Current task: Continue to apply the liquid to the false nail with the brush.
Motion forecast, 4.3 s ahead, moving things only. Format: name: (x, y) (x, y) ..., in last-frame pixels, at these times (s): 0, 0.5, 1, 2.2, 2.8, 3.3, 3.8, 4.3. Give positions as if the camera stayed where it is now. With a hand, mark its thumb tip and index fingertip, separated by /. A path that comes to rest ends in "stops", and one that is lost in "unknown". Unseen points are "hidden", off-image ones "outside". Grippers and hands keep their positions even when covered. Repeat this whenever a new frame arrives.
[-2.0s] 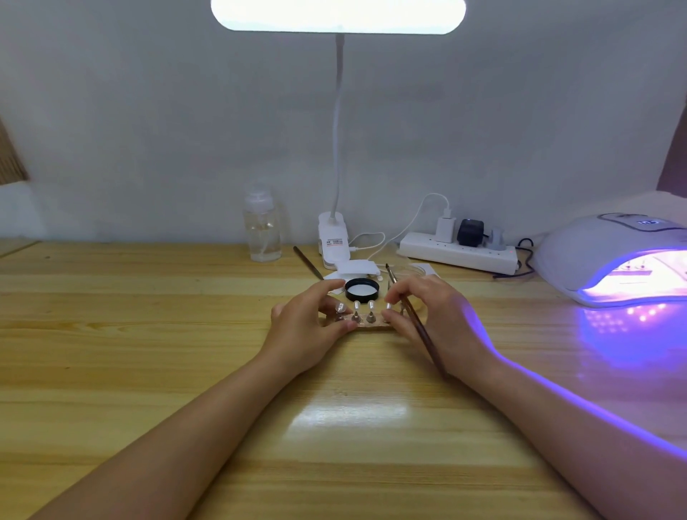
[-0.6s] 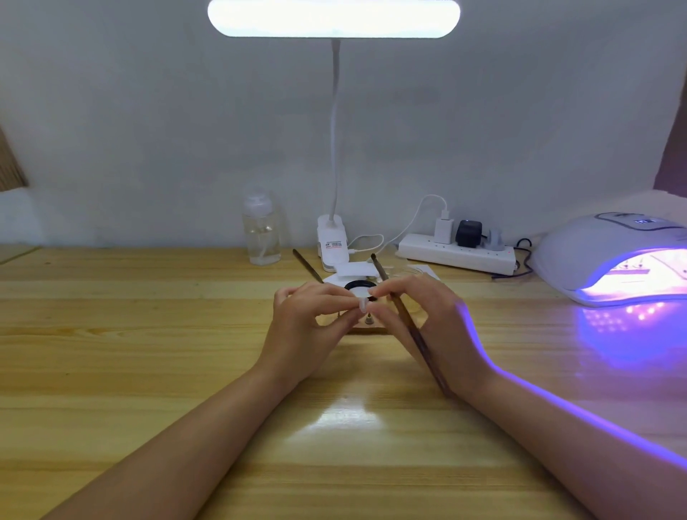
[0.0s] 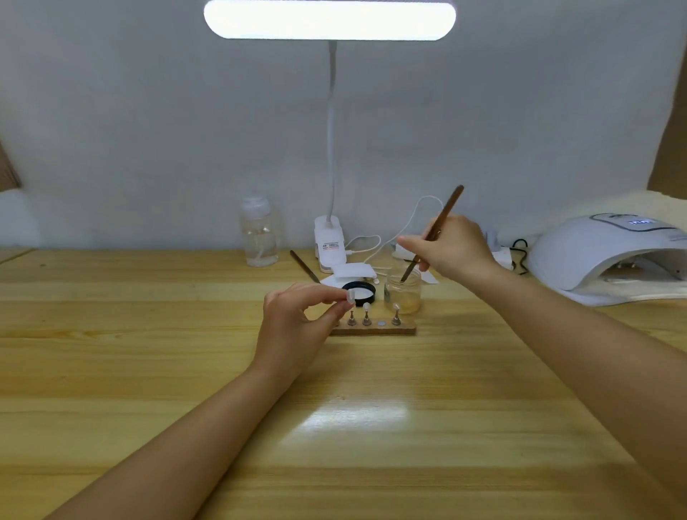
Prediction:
brown-handled nail brush: (434, 233) (446, 227) (495, 223) (441, 322) (433, 321) (424, 317) (433, 314) (433, 323)
right hand: (398, 231)/(415, 255) (418, 222)/(428, 244) (470, 204)/(464, 233) (414, 280)/(381, 314) (411, 276)/(376, 313) (397, 273)/(371, 308) (412, 267)/(378, 299) (410, 272)/(379, 318)

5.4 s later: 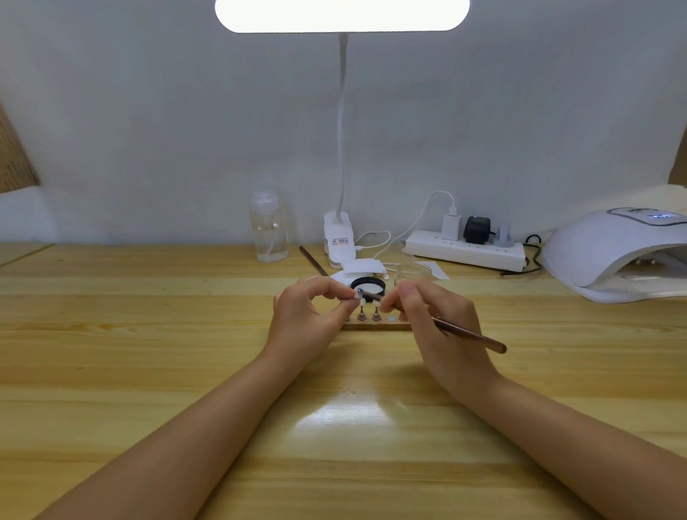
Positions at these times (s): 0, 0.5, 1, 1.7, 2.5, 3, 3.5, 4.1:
left hand: (362, 299)/(360, 295) (359, 299)/(357, 297) (361, 301)/(355, 300) (364, 299)/(360, 301) (365, 300)/(362, 298) (366, 301)/(362, 300) (357, 299)/(361, 288) (355, 294)/(356, 275)
right hand: (406, 280)/(380, 306) (410, 280)/(381, 307) (410, 276)/(384, 313) (409, 272)/(383, 302) (410, 273)/(381, 305) (400, 277)/(384, 319) (419, 266)/(393, 278) (397, 283)/(373, 317)

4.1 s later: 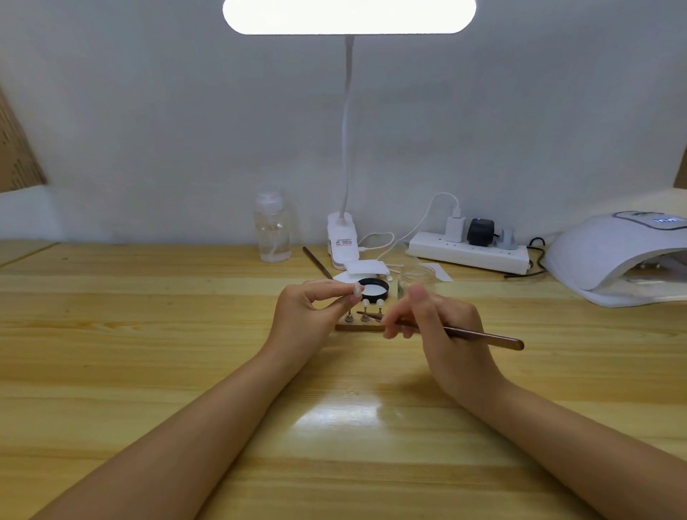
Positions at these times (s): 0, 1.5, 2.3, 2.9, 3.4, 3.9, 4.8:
left hand: (360, 295)/(362, 276) (358, 292)/(367, 278) (364, 293)/(370, 276) (363, 294)/(371, 281) (362, 294)/(369, 284) (364, 293)/(369, 277) (363, 300)/(369, 289)

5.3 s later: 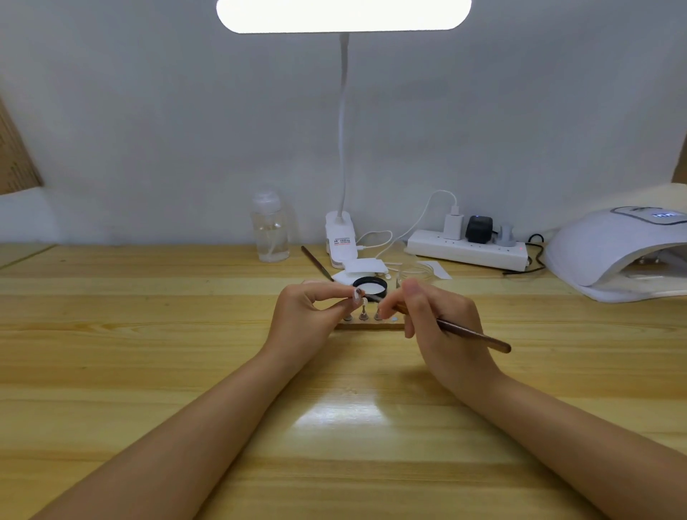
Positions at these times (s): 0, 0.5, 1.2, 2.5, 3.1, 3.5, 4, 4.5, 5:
brown-handled nail brush: (435, 322) (440, 328) (417, 324) (437, 317) (421, 330) (505, 245) (437, 239) (478, 227) (477, 246)
false nail on small metal stand: (357, 295) (357, 292) (373, 304) (391, 308) stops
false nail on small metal stand: hidden hidden hidden (409, 310) (385, 304) (370, 293) (362, 290) stops
left hand: (361, 298)/(367, 288) (363, 297)/(367, 289) (375, 310)/(382, 287) (362, 312)/(346, 268) (394, 316)/(391, 309) (375, 299)/(378, 282) (365, 295)/(367, 282) stops
right hand: (401, 277)/(378, 310) (401, 287)/(378, 315) (370, 309)/(375, 293) (402, 302)/(398, 293) (377, 311)/(380, 294) (460, 221)/(447, 236) (402, 240)/(424, 255) (445, 216)/(459, 235) (437, 228)/(437, 241)

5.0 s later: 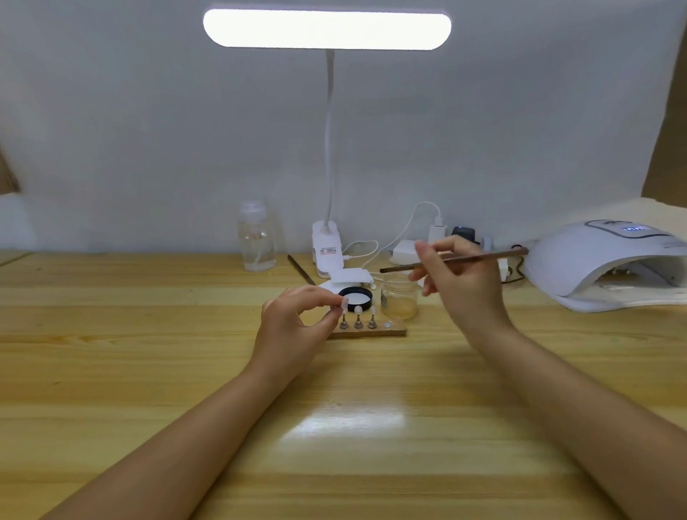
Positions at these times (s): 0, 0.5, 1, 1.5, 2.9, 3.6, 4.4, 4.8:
brown-handled nail brush: (455, 259) (427, 309) (418, 313) (424, 309) (423, 308) (419, 319) stops
right hand: (417, 241)/(417, 254) (391, 266)/(372, 297) (388, 271)/(366, 303) (394, 265)/(374, 305) (398, 264)/(370, 302) (393, 275)/(368, 307) (400, 267)/(368, 300) (397, 270)/(368, 305)

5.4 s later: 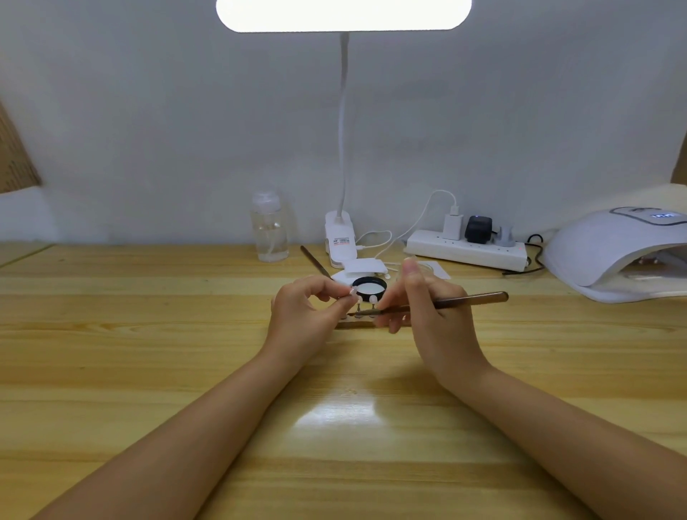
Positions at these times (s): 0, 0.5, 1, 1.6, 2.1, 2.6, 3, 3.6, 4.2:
left hand: (359, 296)/(355, 297) (358, 294)/(362, 271) (356, 294)/(360, 271) (354, 293)/(360, 279) (356, 295)/(362, 282) (356, 293)/(362, 277) (358, 297)/(360, 282) (355, 297)/(358, 288) (353, 296)/(355, 290)
right hand: (407, 262)/(374, 304) (401, 261)/(378, 297) (401, 256)/(381, 297) (395, 259)/(377, 303) (395, 262)/(375, 294) (415, 253)/(385, 293) (413, 253)/(380, 287) (413, 257)/(381, 299) (404, 257)/(376, 295)

